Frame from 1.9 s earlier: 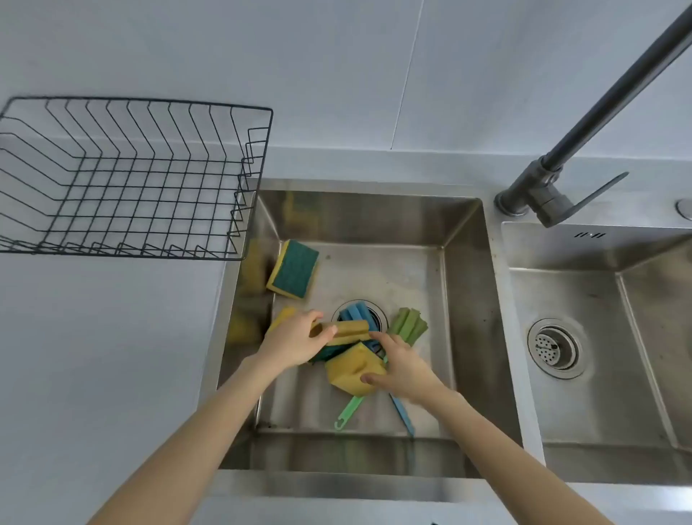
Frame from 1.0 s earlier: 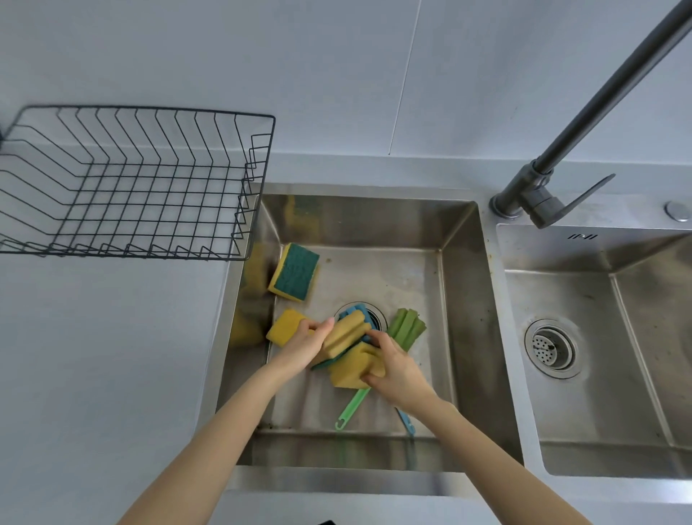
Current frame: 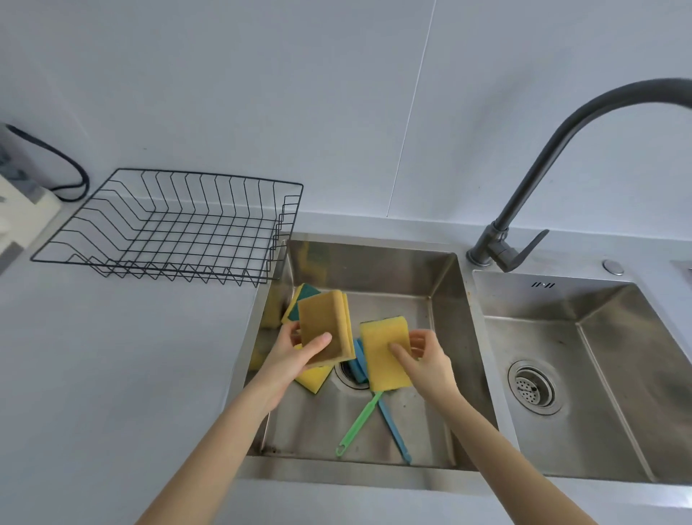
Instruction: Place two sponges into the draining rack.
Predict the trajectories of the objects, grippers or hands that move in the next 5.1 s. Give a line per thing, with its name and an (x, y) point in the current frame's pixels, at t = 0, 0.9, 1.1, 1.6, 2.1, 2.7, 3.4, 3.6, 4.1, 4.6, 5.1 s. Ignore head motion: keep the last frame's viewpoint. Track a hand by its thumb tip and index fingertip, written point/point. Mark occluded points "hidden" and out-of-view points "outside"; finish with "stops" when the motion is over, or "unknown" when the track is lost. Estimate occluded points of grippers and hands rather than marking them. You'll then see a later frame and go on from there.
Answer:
brownish worn sponge: (325, 327) (307, 314) (285, 300) (216, 269) (180, 228) (185, 218) (202, 211) (218, 215) (228, 216) stops
yellow sponge: (386, 353) (360, 323) (347, 309) (300, 271) (267, 211) (260, 217) stops
left hand: (334, 336)/(312, 321) (295, 318)/(288, 304) (273, 304)/(268, 291) (197, 271)/(195, 267) (162, 228)/(161, 226) (169, 218)/(168, 216) (190, 204)/(188, 208) (206, 207)/(202, 211) (234, 231)/(221, 203) (228, 228)/(221, 203) (258, 225)/(257, 199)
right hand: (393, 340)/(407, 331) (365, 318)/(376, 307) (353, 305)/(362, 296) (300, 260)/(315, 257) (264, 197)/(283, 199) (262, 207)/(276, 204) (263, 231)/(254, 205) (264, 230)/(254, 205) (264, 231)/(253, 204) (247, 231)/(250, 201) (279, 240)/(284, 206)

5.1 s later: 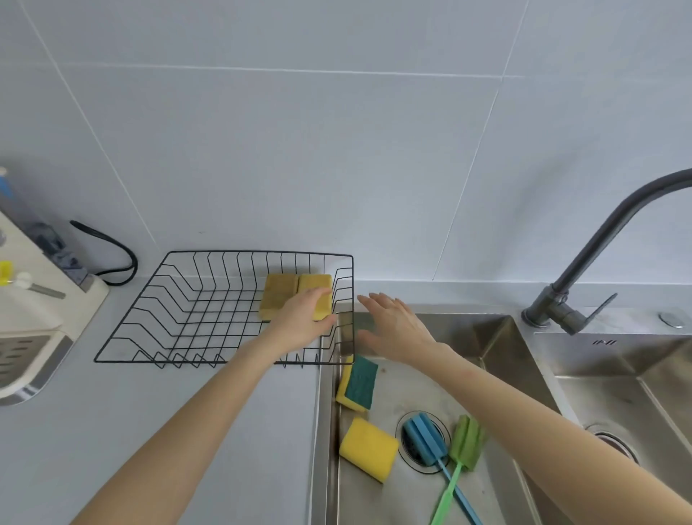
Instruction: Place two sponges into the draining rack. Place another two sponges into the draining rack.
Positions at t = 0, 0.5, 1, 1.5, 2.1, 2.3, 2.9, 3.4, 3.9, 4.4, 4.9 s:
stained yellow and green sponge: (358, 383) (358, 383) (358, 383) (358, 383) (360, 381) (359, 383) (362, 383) (377, 410) (400, 416) (395, 407) (380, 390)
bright yellow sponge: (369, 449) (369, 449) (369, 449) (369, 449) (372, 449) (373, 453) (384, 448) (426, 454) (439, 416) (439, 414) (450, 381)
left hand: (339, 313)/(331, 283) (399, 341)/(385, 307) (414, 378)/(400, 346) (389, 388)/(372, 359) (379, 399)/(356, 370) (382, 399)/(353, 372) (380, 396)/(356, 374) (388, 412)/(363, 394) (398, 412)/(389, 398) (423, 433)/(385, 395) (382, 412)/(363, 383)
right hand: (359, 326)/(357, 288) (413, 352)/(410, 311) (425, 389)/(422, 353) (412, 416)/(408, 388) (385, 443)/(387, 426) (383, 447)/(384, 430) (396, 451)/(402, 433) (435, 460)/(444, 440) (442, 426)/(457, 415) (441, 426)/(454, 412) (454, 395)/(464, 385)

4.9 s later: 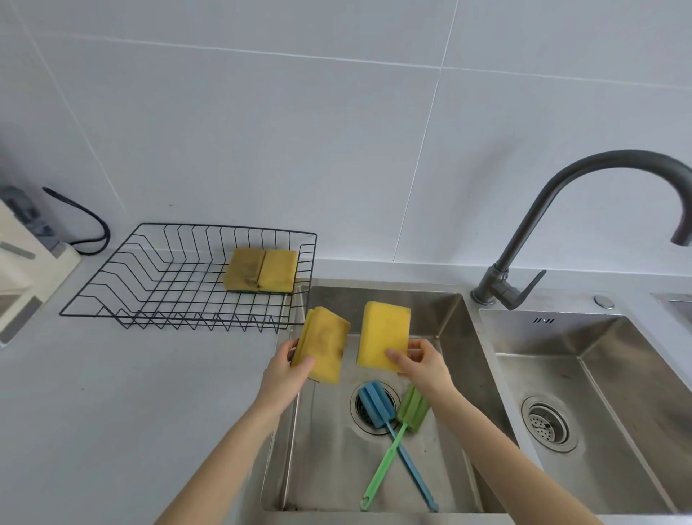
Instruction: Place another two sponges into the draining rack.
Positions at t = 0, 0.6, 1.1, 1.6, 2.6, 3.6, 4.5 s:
stained yellow and green sponge: (322, 344) (261, 304) (194, 274) (157, 263) (157, 265) (181, 269) (185, 266)
bright yellow sponge: (384, 337) (328, 298) (259, 260) (202, 246) (197, 265) (209, 266) (210, 267)
left hand: (316, 356)/(307, 338) (237, 314)/(238, 302) (166, 278)/(171, 266) (130, 266)/(135, 260) (131, 266)/(135, 262) (160, 263)/(158, 261) (186, 269)/(178, 256)
right hand: (386, 348)/(399, 343) (333, 303)/(344, 303) (267, 264)/(281, 267) (208, 247)/(222, 255) (194, 286)/(188, 250) (211, 283)/(200, 252) (213, 286)/(204, 252)

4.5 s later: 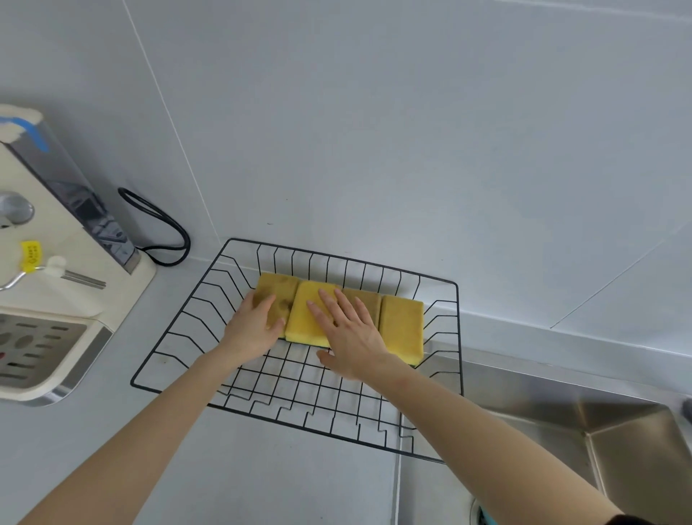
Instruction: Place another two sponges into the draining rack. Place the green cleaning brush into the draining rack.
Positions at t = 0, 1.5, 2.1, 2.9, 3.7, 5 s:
green cleaning brush: outside outside outside outside outside (565, 524)
left hand: (284, 316)/(271, 291) outside/(575, 461) outside outside outside outside/(592, 484)
right hand: (318, 347)/(308, 295) outside/(612, 457) outside outside (589, 524)/(595, 480) outside

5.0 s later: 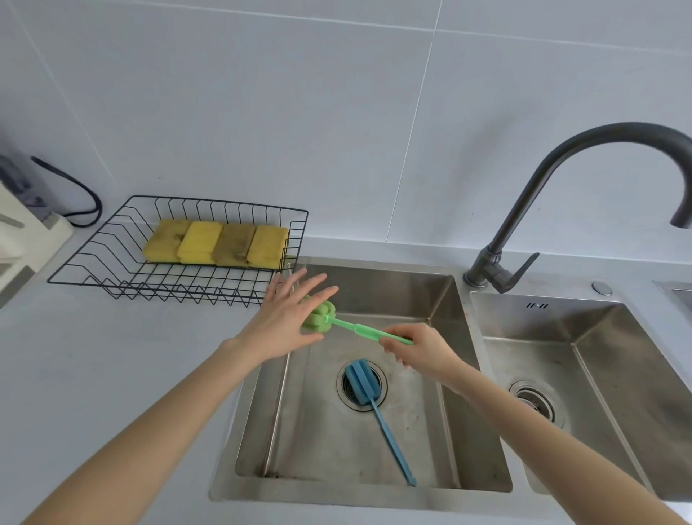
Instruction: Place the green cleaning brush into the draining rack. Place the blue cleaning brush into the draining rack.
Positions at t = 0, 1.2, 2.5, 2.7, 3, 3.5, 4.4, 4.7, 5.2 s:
green cleaning brush: (348, 326) (292, 252) (283, 255) (276, 257) stops
blue cleaning brush: (378, 415) (378, 415) (378, 415) (378, 415) (378, 415) (378, 415) (385, 396) (388, 374) (395, 334)
left hand: (325, 330)/(335, 279) (267, 264)/(263, 239) (290, 251)/(288, 232) (318, 255)/(322, 242) (358, 308)/(363, 286) (362, 379)/(377, 351) (355, 384)/(363, 359) (355, 365)/(358, 347) (353, 331)/(352, 315)
right hand: (379, 335)/(375, 339) (356, 228)/(344, 228) (351, 257)/(350, 256) (371, 281)/(369, 277) (396, 341)/(397, 335) (392, 424)/(397, 425) (406, 401)/(406, 401) (414, 374)/(418, 375) (451, 332)/(451, 327)

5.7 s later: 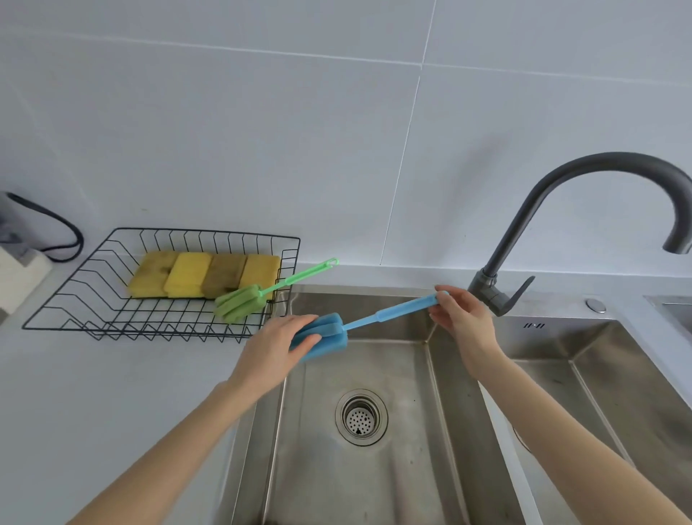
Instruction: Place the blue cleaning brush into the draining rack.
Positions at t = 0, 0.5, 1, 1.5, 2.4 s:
blue cleaning brush: (364, 322) (280, 281) (273, 296) (275, 306) (274, 309)
left hand: (315, 327)/(315, 306) (233, 294)/(230, 274) (233, 313)/(232, 294) (235, 319)/(235, 309) (241, 311)/(240, 295)
right hand: (437, 291)/(431, 286) (354, 258)/(348, 255) (333, 271)/(328, 270) (328, 286)/(326, 283) (331, 295)/(333, 283)

